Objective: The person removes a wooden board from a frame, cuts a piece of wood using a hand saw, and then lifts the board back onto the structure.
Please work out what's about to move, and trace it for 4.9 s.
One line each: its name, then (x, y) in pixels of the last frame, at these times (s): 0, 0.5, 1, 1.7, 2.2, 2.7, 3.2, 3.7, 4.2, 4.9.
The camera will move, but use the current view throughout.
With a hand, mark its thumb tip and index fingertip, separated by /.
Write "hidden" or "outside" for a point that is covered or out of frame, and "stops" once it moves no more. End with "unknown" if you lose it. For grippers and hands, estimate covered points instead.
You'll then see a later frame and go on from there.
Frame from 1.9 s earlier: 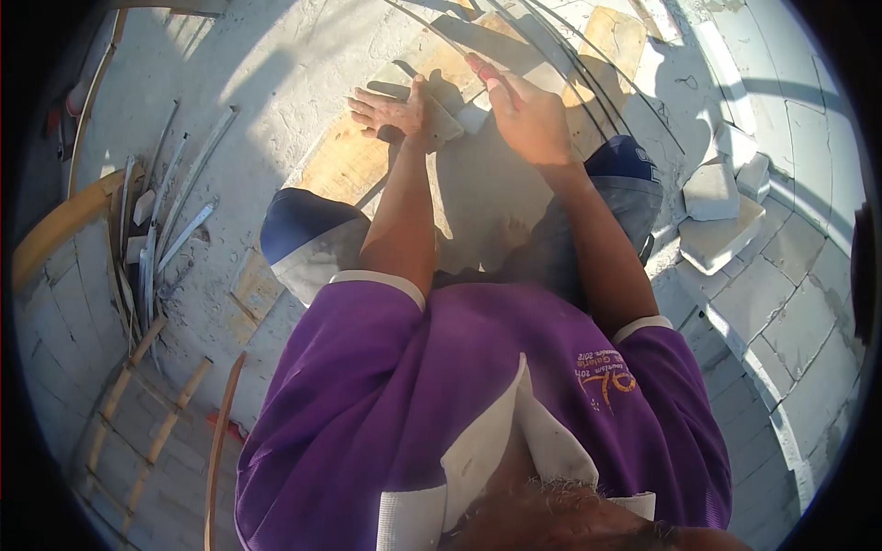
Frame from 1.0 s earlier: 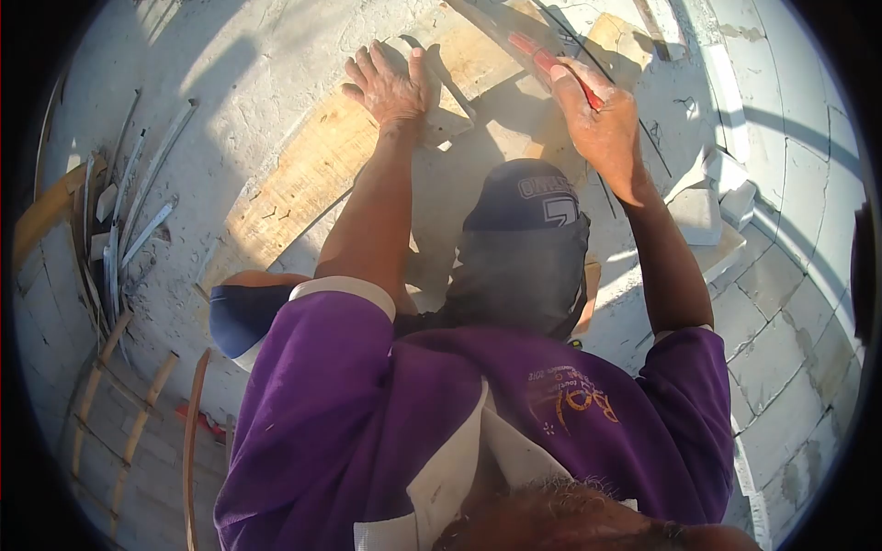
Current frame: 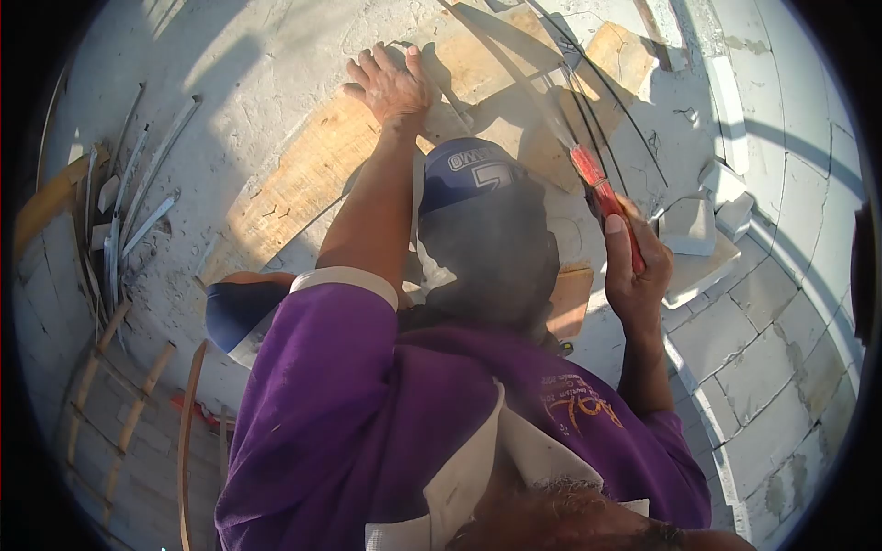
hand saw with red handle: (560, 127) (562, 127) (545, 107) (518, 84) (493, 50) (486, 78) (499, 98) (505, 81) (473, 56) (550, 135)
left hand: (417, 50)/(377, 46) (414, 49)/(379, 47) (415, 47)/(381, 46) (415, 55)/(381, 55) (420, 54)/(376, 51) (416, 66)/(380, 60) (410, 67)/(384, 64) (411, 68)/(388, 67) (407, 55)/(383, 55) (408, 63)/(383, 59)
right hand: (609, 208)/(614, 183) (606, 196)/(607, 173) (603, 184)/(602, 160) (564, 141)/(562, 119) (534, 94)/(535, 78) (527, 126)/(530, 107) (552, 156)/(553, 135) (559, 130)/(561, 112) (524, 98)/(529, 78) (611, 212)/(611, 187)

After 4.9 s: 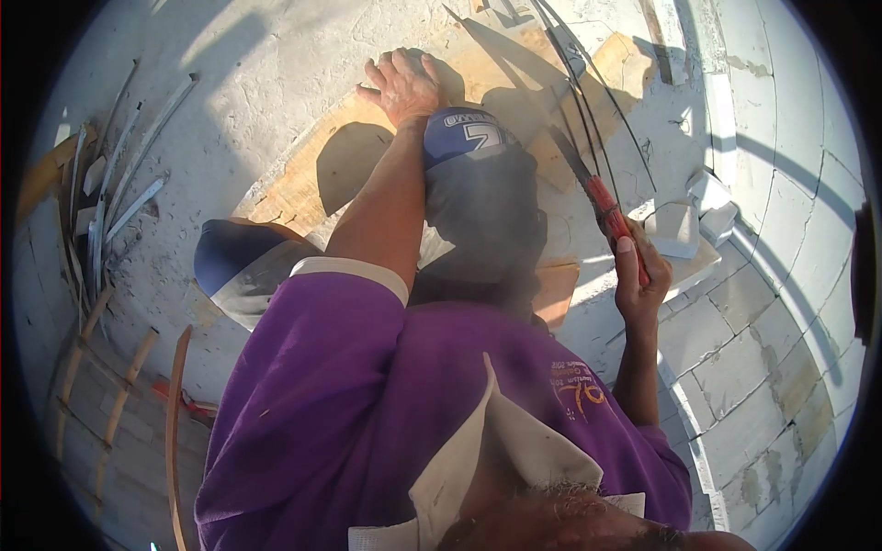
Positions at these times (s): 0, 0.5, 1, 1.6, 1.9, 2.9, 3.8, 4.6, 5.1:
hand saw with red handle: (568, 149) (553, 134) (521, 92) (532, 102) (537, 89) (582, 148) (525, 94) (532, 101) (537, 83)
left hand: (425, 58)/(400, 50) (426, 61)/(398, 54) (427, 60)/(401, 54) (428, 58)/(399, 52) (429, 61)/(400, 53) (427, 62)/(398, 52) (429, 63)/(399, 54) (346, 85)/(336, 111) (456, 56)/(408, 41)
right hand: (617, 225)/(618, 202) (602, 205)/(600, 183) (574, 150)/(573, 130) (586, 159)/(583, 140) (585, 134)/(578, 122) (634, 220)/(631, 198) (577, 141)/(574, 126) (572, 154)/(572, 136) (576, 117)/(572, 106)

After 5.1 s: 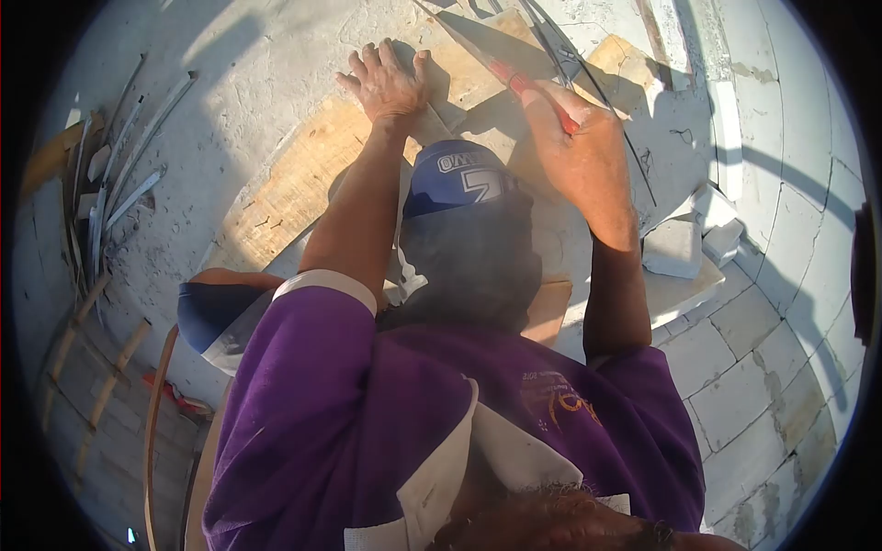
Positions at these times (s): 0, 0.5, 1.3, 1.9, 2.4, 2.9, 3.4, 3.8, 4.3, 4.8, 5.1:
hand saw with red handle: (489, 63) (498, 78) (500, 95) (532, 120) (554, 143) (541, 124) (488, 66) (496, 82) (501, 72) (517, 87) (507, 67)
left hand: (429, 53)/(383, 40) (414, 52)/(384, 43) (408, 56)/(387, 47) (411, 60)/(388, 50) (410, 57)/(387, 46) stops
right hand: (532, 96)/(534, 88) (554, 139)/(553, 120) (556, 161)/(557, 140) (588, 190)/(588, 169) (617, 235)/(618, 204) (602, 203)/(600, 178) (537, 133)/(541, 113) (546, 140)/(550, 121) (556, 135)/(554, 115) (571, 151)/(573, 129) (568, 119)/(571, 102)

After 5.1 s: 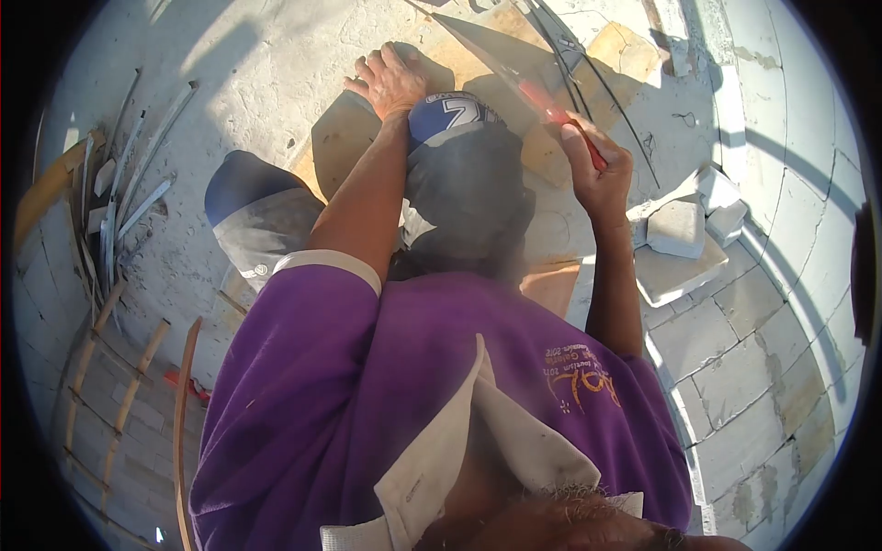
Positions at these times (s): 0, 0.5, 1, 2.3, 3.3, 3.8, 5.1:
hand saw with red handle: (510, 79) (506, 77) (513, 81) (523, 105) (554, 122) (539, 128) (519, 103)
left hand: (410, 55)/(386, 45) (410, 51)/(386, 42) (413, 59)/(389, 49) (419, 69)/(384, 56) (327, 94)/(317, 121) (350, 70)/(320, 73) (446, 64)/(401, 41)
right hand: (568, 128)/(571, 110) (556, 126)/(558, 107) (567, 135)/(567, 117) (592, 146)/(587, 134) (591, 186)/(593, 168) (581, 189)/(584, 169) (558, 158)/(561, 138)

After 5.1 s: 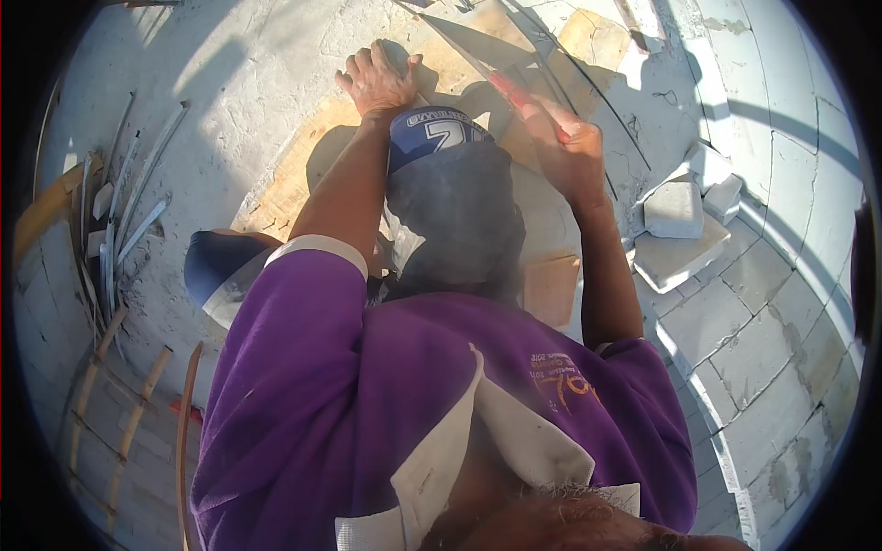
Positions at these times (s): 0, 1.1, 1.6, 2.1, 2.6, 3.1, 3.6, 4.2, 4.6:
hand saw with red handle: (485, 72) (522, 121) (496, 97) (525, 135) (541, 98) (539, 135) (503, 102) (551, 123) (522, 107)
left hand: (419, 59)/(375, 43) (424, 78)/(387, 57) (420, 71)/(382, 52) (420, 65)/(383, 48) (434, 61)/(384, 45) (427, 39)/(395, 32) (418, 68)/(391, 65) (418, 71)/(390, 69) (420, 66)/(388, 61)
right hand: (530, 118)/(532, 102) (576, 169)/(575, 152) (548, 149)/(551, 129) (567, 194)/(572, 170) (599, 115)/(597, 99) (582, 188)/(581, 170) (541, 154)/(547, 140) (596, 175)/(591, 158) (568, 154)/(566, 140)

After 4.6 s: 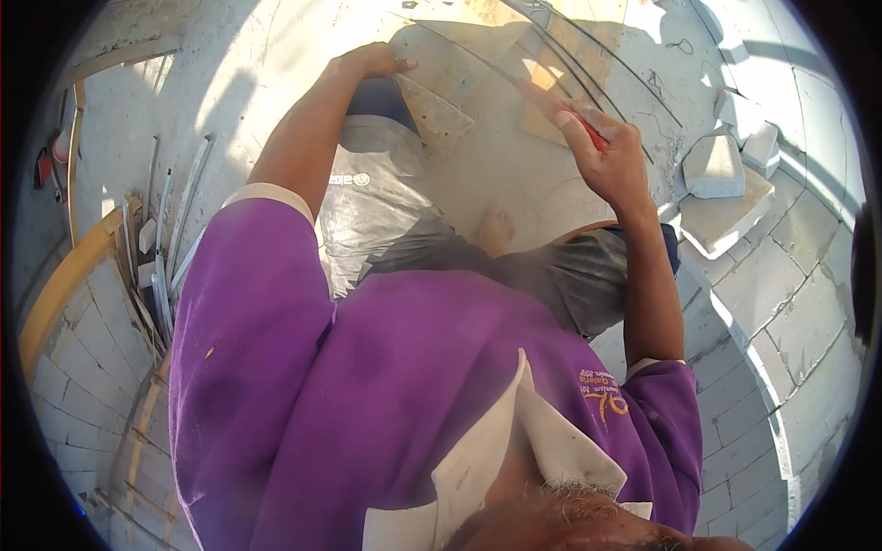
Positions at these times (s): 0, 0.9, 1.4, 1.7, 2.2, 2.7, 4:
hand saw with red handle: (510, 79) (484, 59) (525, 74) (508, 64) (562, 108) (496, 70) (511, 115)
left hand: (417, 61)/(387, 62) (416, 64)/(389, 61) (410, 59)/(381, 60) (414, 65)/(390, 59) (414, 64)/(383, 67) (413, 63)/(388, 59) (327, 134)/(312, 139)
right hand: (567, 118)/(565, 104) (545, 99)/(542, 86) (593, 126)/(587, 106) (561, 106)/(562, 92) (635, 161)/(626, 142) (563, 110)/(566, 96) (566, 168)/(566, 148)

